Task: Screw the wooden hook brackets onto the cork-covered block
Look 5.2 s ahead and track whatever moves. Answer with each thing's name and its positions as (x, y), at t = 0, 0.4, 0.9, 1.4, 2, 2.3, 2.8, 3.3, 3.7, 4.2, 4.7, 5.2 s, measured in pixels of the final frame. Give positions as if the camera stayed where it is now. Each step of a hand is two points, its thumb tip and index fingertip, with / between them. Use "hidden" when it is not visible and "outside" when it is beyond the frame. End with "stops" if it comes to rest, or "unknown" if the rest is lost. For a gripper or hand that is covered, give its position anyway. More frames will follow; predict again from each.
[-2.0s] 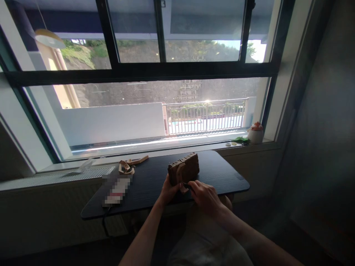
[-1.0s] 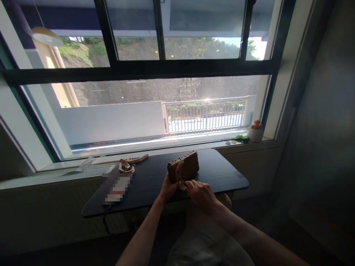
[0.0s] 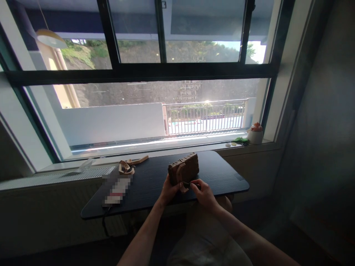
right hand: (193, 183)/(191, 184) (189, 188)/(187, 189) (192, 184)/(191, 181) (189, 186)/(187, 183) (190, 190)/(186, 190) (191, 187)/(188, 184) (193, 191)/(187, 186) (191, 185)/(190, 184) (192, 192)/(187, 187) (191, 191)/(189, 182) (192, 186)/(190, 185) (190, 191)/(185, 189)

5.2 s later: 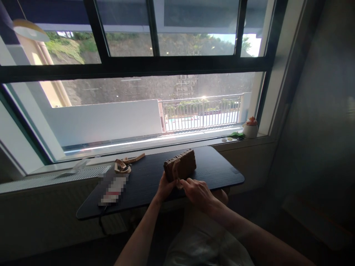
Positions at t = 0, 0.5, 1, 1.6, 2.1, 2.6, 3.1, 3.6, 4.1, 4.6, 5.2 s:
right hand: (186, 187)/(182, 186) (187, 183)/(185, 179) (188, 184)/(185, 179) (187, 187)/(182, 183) (187, 185)/(186, 179) (187, 183)/(184, 182) (190, 187)/(185, 177) (189, 185)/(186, 185) (187, 189)/(182, 183) (189, 189)/(183, 182) (189, 184)/(187, 182)

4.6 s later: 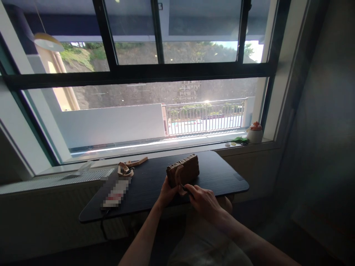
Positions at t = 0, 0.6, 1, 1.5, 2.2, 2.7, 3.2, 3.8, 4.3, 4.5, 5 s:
right hand: (191, 195)/(185, 187) (191, 189)/(189, 187) (191, 195)/(186, 189) (193, 195)/(188, 184) (191, 192)/(188, 185) (193, 187)/(191, 188) (192, 195)/(185, 191) (194, 192)/(190, 181) (192, 190)/(189, 189) stops

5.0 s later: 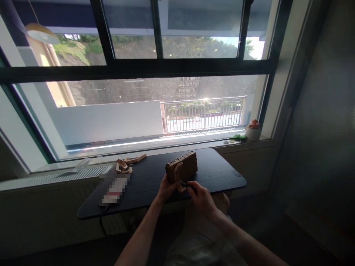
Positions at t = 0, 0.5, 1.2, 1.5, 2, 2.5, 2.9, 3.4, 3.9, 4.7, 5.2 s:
right hand: (190, 188)/(187, 183) (191, 189)/(183, 184) (191, 190)/(184, 184) (188, 188)/(184, 182) (189, 191)/(184, 184) (190, 183)/(186, 183) (190, 191)/(185, 188) (186, 189)/(185, 181) (187, 185)/(185, 184) (187, 185)/(184, 184) (187, 191)/(181, 187)

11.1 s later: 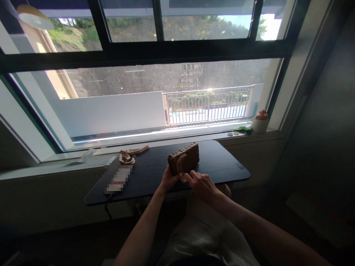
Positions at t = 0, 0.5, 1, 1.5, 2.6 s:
cork-covered wooden block: (184, 158) (180, 159) (184, 167) (182, 167) (187, 171)
wooden hook bracket: (180, 166) (170, 159) (173, 170) (174, 171) (170, 166)
black-handled screwdriver: (187, 175) (200, 167) (191, 170) (191, 171) (202, 156)
left hand: (182, 173)/(177, 163) (176, 167)/(171, 162) (170, 180)/(166, 165) (175, 180)/(173, 170) (173, 176)/(168, 165)
right hand: (190, 179)/(186, 178) (198, 171)/(197, 169) (186, 177)/(187, 167) (188, 175)/(188, 171) (200, 158)/(197, 156)

